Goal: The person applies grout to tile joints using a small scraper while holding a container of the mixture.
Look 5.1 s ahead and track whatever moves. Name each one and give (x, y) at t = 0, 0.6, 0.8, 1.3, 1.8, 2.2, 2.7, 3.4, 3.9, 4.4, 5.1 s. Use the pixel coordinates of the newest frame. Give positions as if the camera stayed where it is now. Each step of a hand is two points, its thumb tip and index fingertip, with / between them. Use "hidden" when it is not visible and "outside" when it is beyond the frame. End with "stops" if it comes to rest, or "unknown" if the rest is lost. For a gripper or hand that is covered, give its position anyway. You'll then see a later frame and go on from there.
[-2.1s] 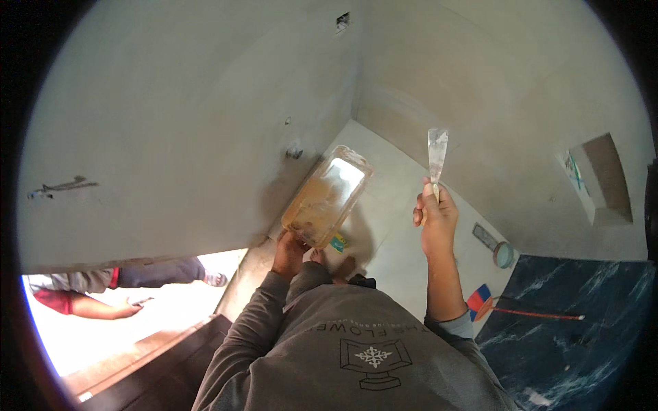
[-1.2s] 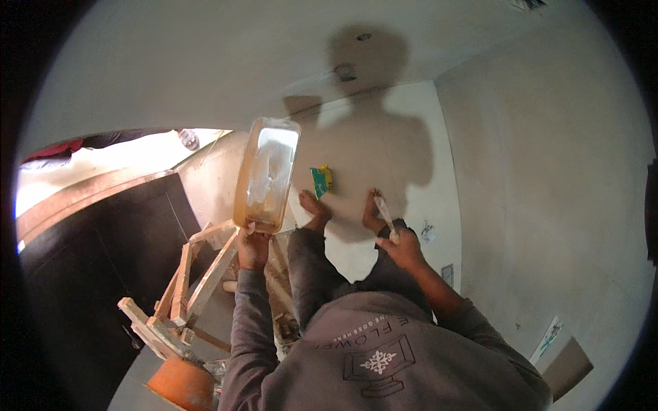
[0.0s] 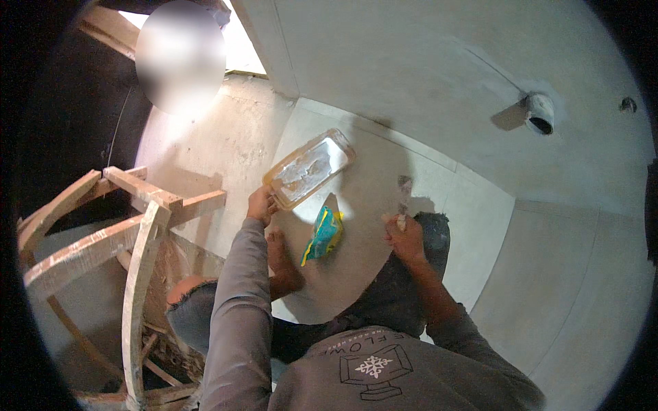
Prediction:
small metal scraper: (403, 201) (372, 229) (319, 246) (364, 225) (366, 237) (367, 244) (398, 194) (368, 141) (359, 124) (356, 114) (357, 114)
teal and yellow grout powder bag: (324, 233) (324, 233) (324, 233) (324, 233) (321, 243) (343, 222) (353, 209) (353, 188) (350, 176) (350, 171) (346, 171)
left hand: (271, 188)/(275, 185) (270, 193)/(273, 192) (273, 195)/(273, 192) (304, 246)/(285, 243) (327, 246)/(323, 245) (349, 226)/(348, 228) (327, 200)/(338, 204) (342, 197)/(357, 194) (342, 191)/(359, 188) (342, 186)/(360, 185) (342, 180)/(354, 179)
right hand: (386, 221)/(392, 228) (356, 249)/(366, 252) (308, 268)/(320, 268) (347, 242)/(353, 247) (346, 263)/(358, 253) (357, 244)/(364, 240) (368, 218)/(380, 219) (356, 181)/(365, 177) (351, 161)/(358, 157) (351, 152)/(358, 148) (348, 152)/(356, 148)

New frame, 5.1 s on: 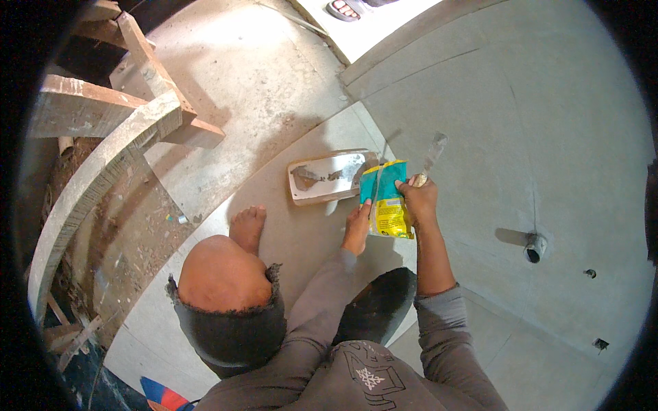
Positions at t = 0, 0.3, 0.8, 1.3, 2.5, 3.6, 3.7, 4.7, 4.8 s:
small metal scraper: (431, 160) (432, 162) (430, 165) (433, 168) (438, 196) (411, 121) (405, 111) (418, 146) (417, 179)
teal and yellow grout powder bag: (387, 198) (388, 199) (387, 202) (390, 202) (390, 210) (366, 107) (361, 98) (343, 86) (343, 86)
left hand: (368, 201)/(376, 205) (371, 201)/(377, 201) (374, 200)/(376, 197) (376, 199)/(379, 194) (375, 205)/(377, 199) (294, 175)/(279, 176) (294, 177)/(282, 179) (297, 177)/(292, 171) (289, 177)/(286, 170)
right hand: (398, 184)/(409, 185) (399, 183)/(409, 186) (398, 187)/(408, 188) (401, 188)/(409, 188) (406, 212)/(416, 211) (387, 115)/(392, 118) (377, 106)/(384, 110) (392, 160)/(396, 161) (397, 194)/(401, 195)

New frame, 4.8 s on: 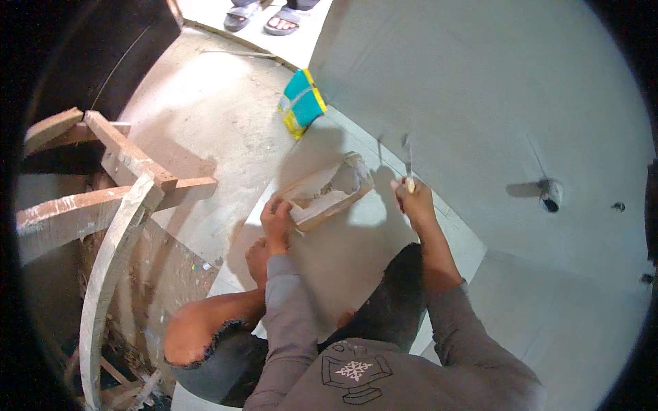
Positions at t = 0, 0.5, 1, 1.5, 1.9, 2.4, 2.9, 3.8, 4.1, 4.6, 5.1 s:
clear rectangular plastic container: (325, 192) (333, 215) (324, 216) (330, 217) stops
small metal scraper: (408, 164) (377, 233) (370, 243) (355, 226) (353, 228) (357, 221) (359, 231) (363, 216) (361, 222) stops
left hand: (286, 202)/(283, 196) (294, 206)/(294, 203) (293, 204)/(286, 191) (305, 196)/(298, 193) (302, 197)/(295, 193) (301, 194)/(294, 191) (305, 196)/(297, 192) (307, 195)/(296, 188) stops
right hand: (393, 186)/(398, 185) (385, 240)/(388, 232) (375, 250)/(378, 244) (362, 234)/(363, 232) (358, 241)/(359, 239) (366, 232)/(364, 231) (369, 241)/(368, 238) (369, 228)/(367, 226) (366, 239)/(365, 237) stops

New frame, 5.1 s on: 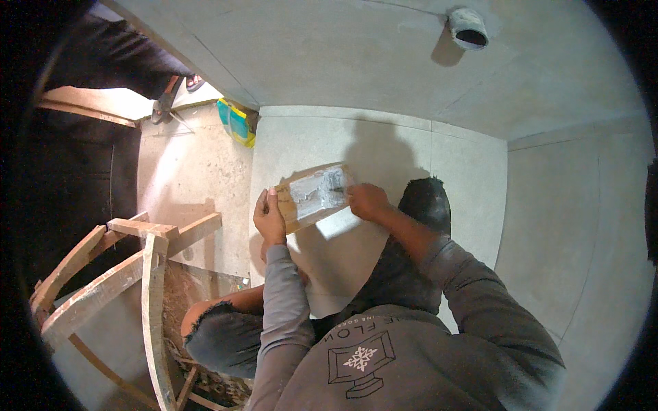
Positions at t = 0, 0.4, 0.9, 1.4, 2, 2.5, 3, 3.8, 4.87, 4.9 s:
small metal scraper: (340, 190) (342, 187) (346, 189) (344, 195) (348, 191) (349, 180) (342, 187) stops
left hand: (272, 191)/(267, 190) (272, 189)/(268, 187) (279, 186)/(269, 186) (278, 187)/(271, 186) (280, 184)/(272, 181) (281, 183)/(272, 181) (286, 181)/(275, 179) stops

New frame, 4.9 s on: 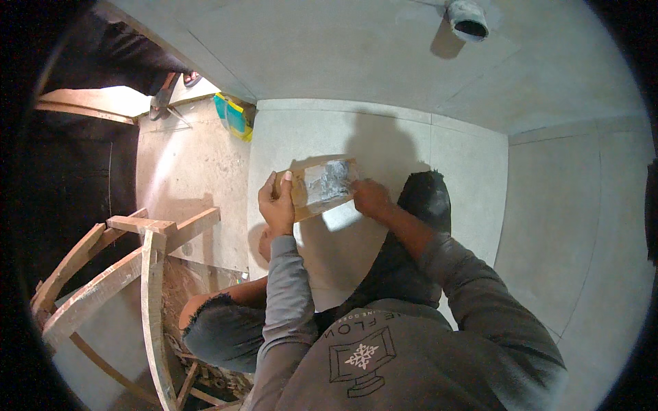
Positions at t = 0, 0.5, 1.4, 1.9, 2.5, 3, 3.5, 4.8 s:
small metal scraper: (347, 183) (348, 168) (350, 179) (356, 186) (351, 178) (346, 185) (346, 187) (339, 176)
right hand: (358, 193)/(355, 186) (357, 183)/(359, 181) (360, 191)/(358, 183) (362, 192)/(364, 195) (357, 190)/(358, 182) (357, 196)/(355, 192) (358, 195)/(355, 190) (351, 191)/(349, 189)

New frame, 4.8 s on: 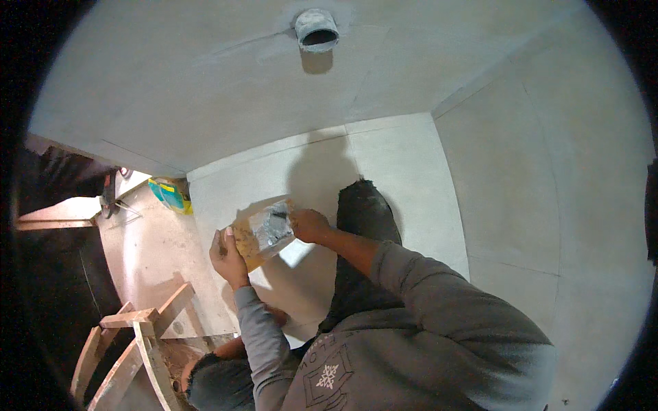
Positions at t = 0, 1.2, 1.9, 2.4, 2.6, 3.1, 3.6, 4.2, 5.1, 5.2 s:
small metal scraper: (282, 216) (288, 214) (289, 211) (290, 215) (293, 210) (294, 222) (295, 221) (295, 209) (285, 204) (291, 208)
left hand: (228, 232)/(219, 231) (233, 228)/(223, 228) (233, 231)/(222, 231) (239, 229)/(226, 228) (237, 231)/(226, 231) (235, 231)/(224, 230) (237, 224)/(224, 224) (244, 221)/(230, 219) (235, 223)/(222, 220) (239, 219)/(226, 217)
right hand: (297, 226)/(296, 224) (303, 225)/(302, 223) (301, 220)/(298, 215) (299, 220)/(297, 217) (303, 215)/(303, 213) (307, 231)/(303, 222) (309, 237)/(305, 234) (301, 221)/(301, 219) (293, 223)/(293, 220) (297, 225)/(297, 222)

